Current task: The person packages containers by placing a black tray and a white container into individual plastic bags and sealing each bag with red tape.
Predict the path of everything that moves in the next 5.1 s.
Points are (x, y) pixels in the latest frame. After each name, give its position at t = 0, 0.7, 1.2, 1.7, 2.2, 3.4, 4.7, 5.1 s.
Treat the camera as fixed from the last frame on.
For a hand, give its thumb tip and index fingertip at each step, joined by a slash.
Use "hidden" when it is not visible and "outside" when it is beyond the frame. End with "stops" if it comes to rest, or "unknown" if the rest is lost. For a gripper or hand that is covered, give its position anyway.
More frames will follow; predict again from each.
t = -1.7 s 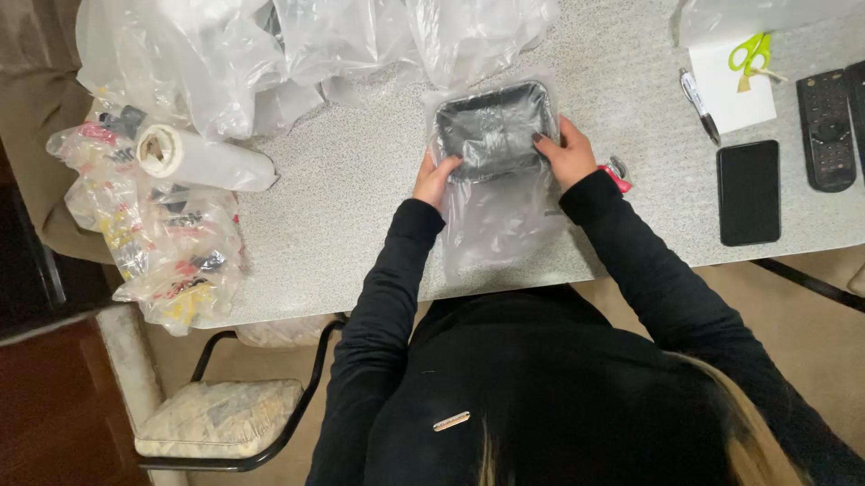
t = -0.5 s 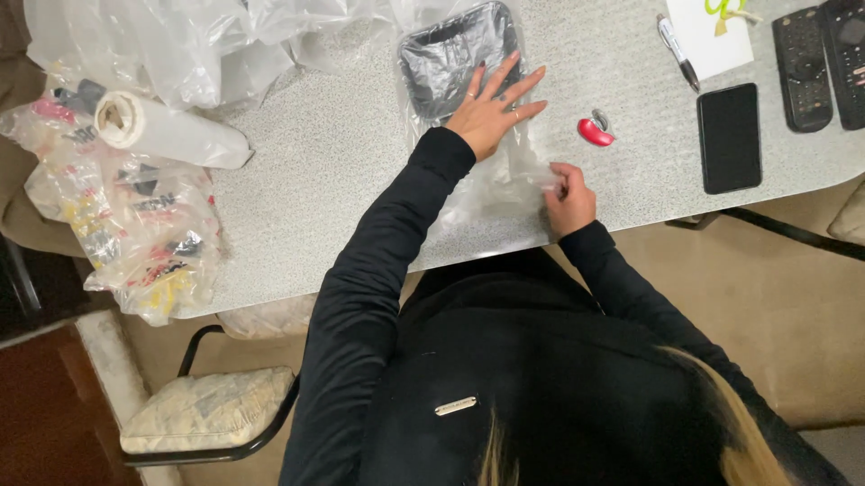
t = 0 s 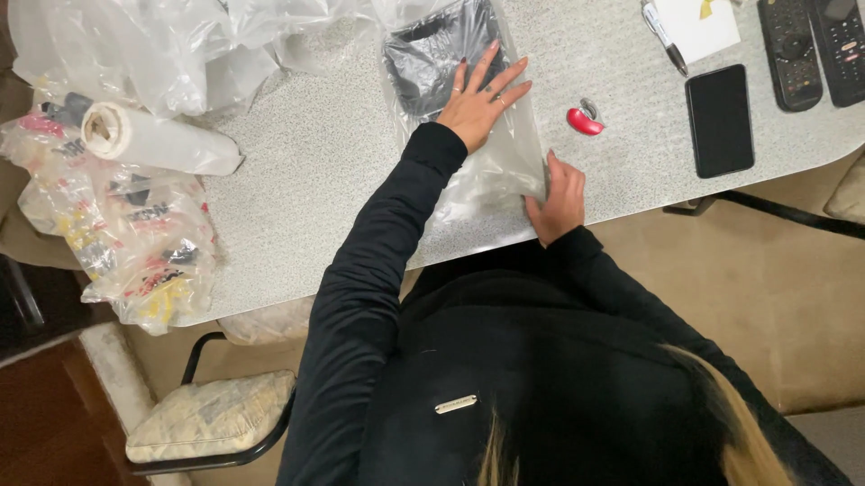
black plastic tray: (443, 57) (444, 57) (447, 69) (447, 69) (447, 69) (447, 69) (445, 82) (442, 86)
left hand: (479, 110)/(528, 85) (477, 112)/(530, 85) (515, 150)/(513, 149) (501, 154)/(503, 157) (505, 162)/(508, 155) (430, 177)/(396, 160) (447, 180)/(455, 182) (439, 191)/(427, 182)
right hand: (528, 195)/(552, 153) (541, 196)/(549, 171) (540, 198)/(529, 185) (538, 179)/(540, 178) (537, 206)/(534, 201) (494, 156)/(516, 143) (442, 180)/(455, 181) (458, 183)/(468, 178)

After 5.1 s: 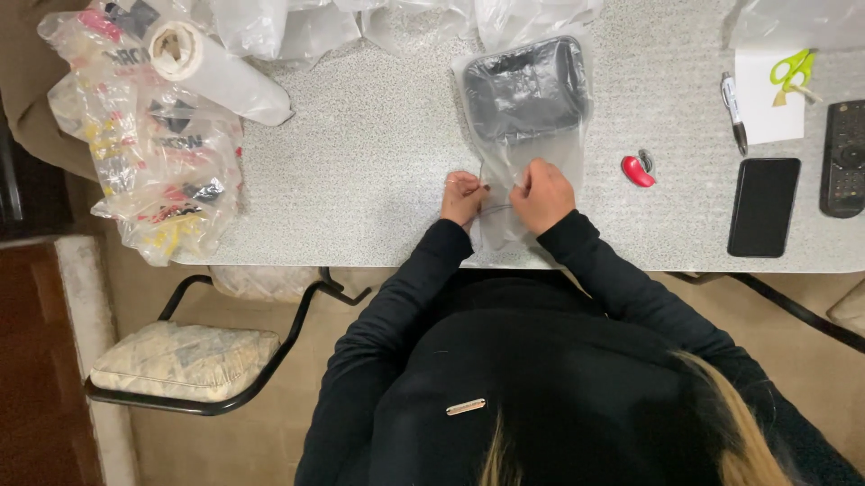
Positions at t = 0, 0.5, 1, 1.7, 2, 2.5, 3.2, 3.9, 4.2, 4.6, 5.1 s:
black plastic tray: (524, 88) (523, 93) (522, 89) (526, 71) (527, 70) (524, 72) stops
clear plastic bag: (526, 136) (522, 146) (526, 145) (523, 110) (522, 123) (520, 126) (515, 125) (514, 128) (516, 125) stops
left hand: (481, 189)/(472, 177) (487, 190)/(489, 196) (500, 205)/(493, 210) (490, 138)/(490, 139) (493, 194)/(490, 183) (478, 214)/(479, 215) (473, 217)/(460, 175) (459, 218)/(483, 190) (459, 201)/(490, 180) (471, 202)/(499, 183) (476, 208)/(501, 193)
right hand: (519, 186)/(531, 184) (510, 210)/(513, 202) (553, 186)/(567, 178) (547, 145)/(548, 149) (536, 189)/(531, 184) (556, 202)/(551, 206) (560, 213)/(552, 178) (568, 212)/(540, 188) (570, 204)/(540, 186) (562, 208)/(537, 193) (570, 212)/(543, 195)

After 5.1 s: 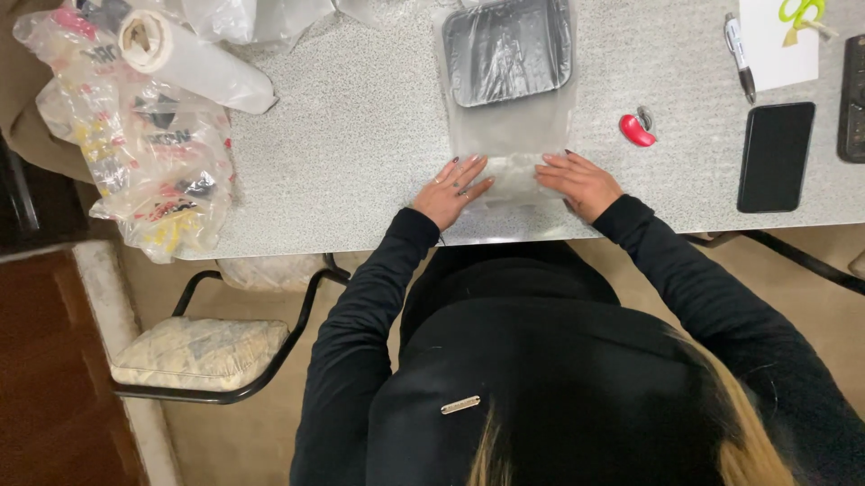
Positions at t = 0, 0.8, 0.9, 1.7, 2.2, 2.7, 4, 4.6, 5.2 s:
black plastic tray: (507, 50) (503, 50) (503, 52) (503, 54) (503, 55) (502, 58) (505, 66) (505, 74) (507, 79)
left hand: (468, 195)/(493, 178) (465, 181)/(462, 173) (462, 179)/(458, 172) (454, 164)/(447, 164) (466, 194)/(470, 173) (464, 187)/(470, 175) (461, 175)/(461, 174) (462, 162)/(457, 174) (473, 159)/(462, 164)
right hand: (567, 192)/(537, 177) (560, 166)/(561, 160) (561, 163)/(562, 159) (568, 153)/(580, 147) (560, 183)/(556, 161) (572, 175)/(555, 156) (574, 151)/(566, 150) (574, 135)/(574, 144) (573, 132)/(587, 137)

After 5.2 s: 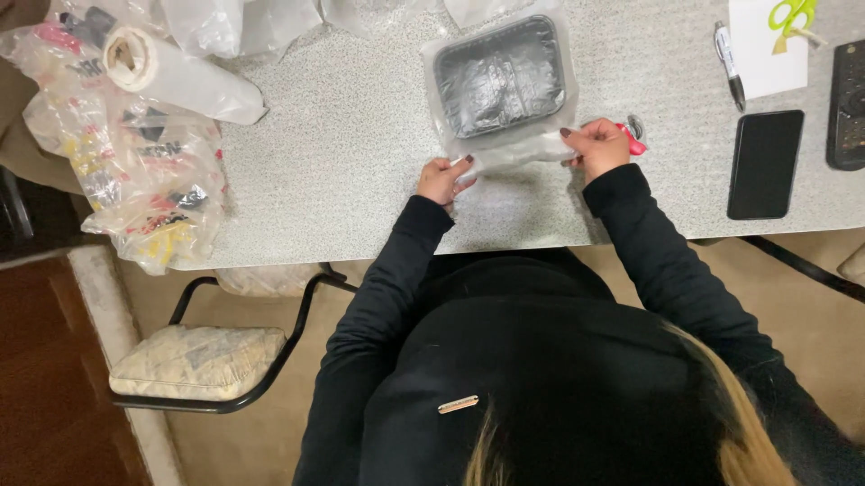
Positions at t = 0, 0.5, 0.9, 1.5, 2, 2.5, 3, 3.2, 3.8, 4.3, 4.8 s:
small red stapler: (632, 138) (632, 138) (632, 138) (632, 138) (626, 130) (623, 140) (557, 189) (550, 180) (558, 172) stops
left hand: (466, 158)/(456, 163) (463, 157)/(461, 159) (479, 177)/(498, 177) (535, 154)/(534, 151) (535, 150)/(535, 159) (536, 150)/(536, 154) (533, 154)/(533, 156) (536, 151)/(533, 157) (534, 159)/(541, 158) (534, 166)/(543, 161) (532, 160)/(540, 162)
right hand: (566, 129)/(580, 134) (561, 134)/(582, 135) (557, 140)/(580, 119) (557, 145)/(579, 128) (608, 142)/(641, 115) (608, 150)/(626, 125) (563, 179)/(550, 177) (555, 172)/(543, 171) (563, 162)/(552, 169) (557, 165)/(553, 172) (554, 164)/(553, 170)

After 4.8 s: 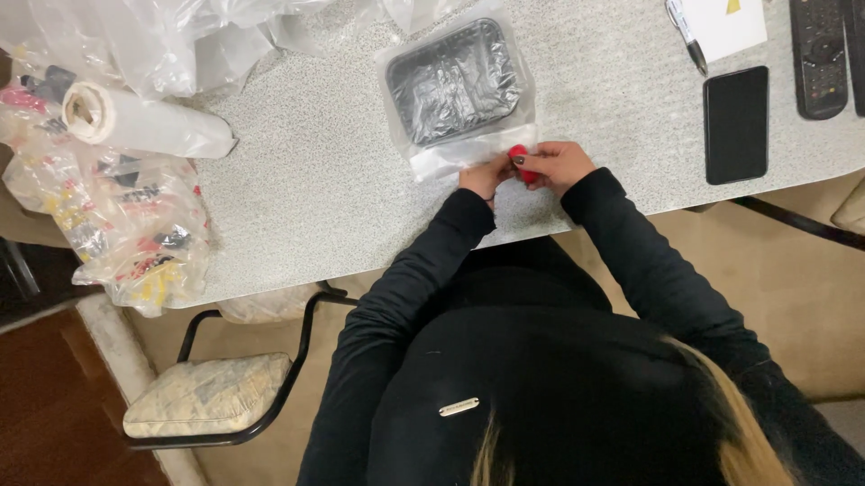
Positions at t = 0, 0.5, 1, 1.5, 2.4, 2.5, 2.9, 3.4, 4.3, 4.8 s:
black plastic tray: (454, 82) (452, 83) (455, 81) (457, 80) (458, 84) (460, 83) (463, 84) (468, 82) (480, 75) (482, 71)
clear plastic bag: (458, 93) (456, 94) (459, 92) (461, 91) (463, 95) (464, 94) (466, 93) (472, 93) (484, 88) (485, 85)
small red stapler: (523, 162) (518, 154) (519, 148) (519, 146) (519, 146) (520, 147) (523, 151) (540, 161) (505, 195) (487, 204)
left hand: (503, 156)/(512, 156) (506, 160)/(509, 161) (499, 155)/(504, 154) (500, 154)/(505, 151) (457, 183)/(458, 172) (440, 183)/(418, 171) (449, 166)/(423, 153) (452, 170)/(443, 156) (453, 177)/(439, 149) (457, 162)/(426, 147)
right hand: (522, 158)/(522, 164) (516, 147)/(512, 152) (517, 137)/(519, 153) (516, 134)/(513, 143) (518, 137)/(514, 143) (521, 138)/(519, 146) (526, 144)/(521, 146) (533, 163)/(546, 160) (507, 194)/(496, 184) (492, 203)/(484, 192)

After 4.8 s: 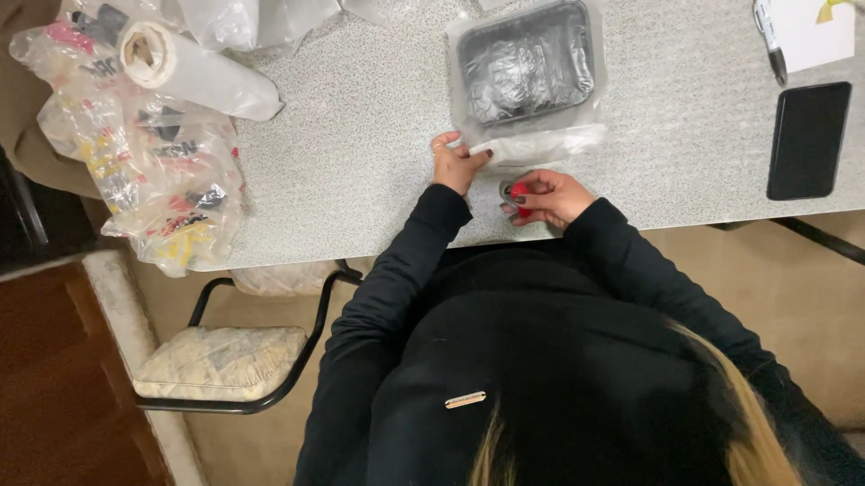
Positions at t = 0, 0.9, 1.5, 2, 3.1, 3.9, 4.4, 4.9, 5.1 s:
small red stapler: (518, 198) (521, 184) (521, 182) (517, 178) (517, 172) (510, 178) stops
left hand: (488, 154)/(459, 136) (500, 167)/(482, 146) (503, 171)/(491, 144) (500, 170)/(489, 151) (498, 170)/(489, 151) (493, 174)/(476, 154) (491, 170)/(481, 153) (491, 173)/(483, 159) (493, 172)/(484, 166)
right hand: (523, 198)/(515, 186) (521, 180)/(512, 176) (521, 176)/(515, 179) (519, 183)/(517, 178) (517, 162)/(512, 175) (508, 190)/(517, 183) (509, 193)/(517, 183) (511, 188)/(514, 172) (513, 185)/(514, 173)

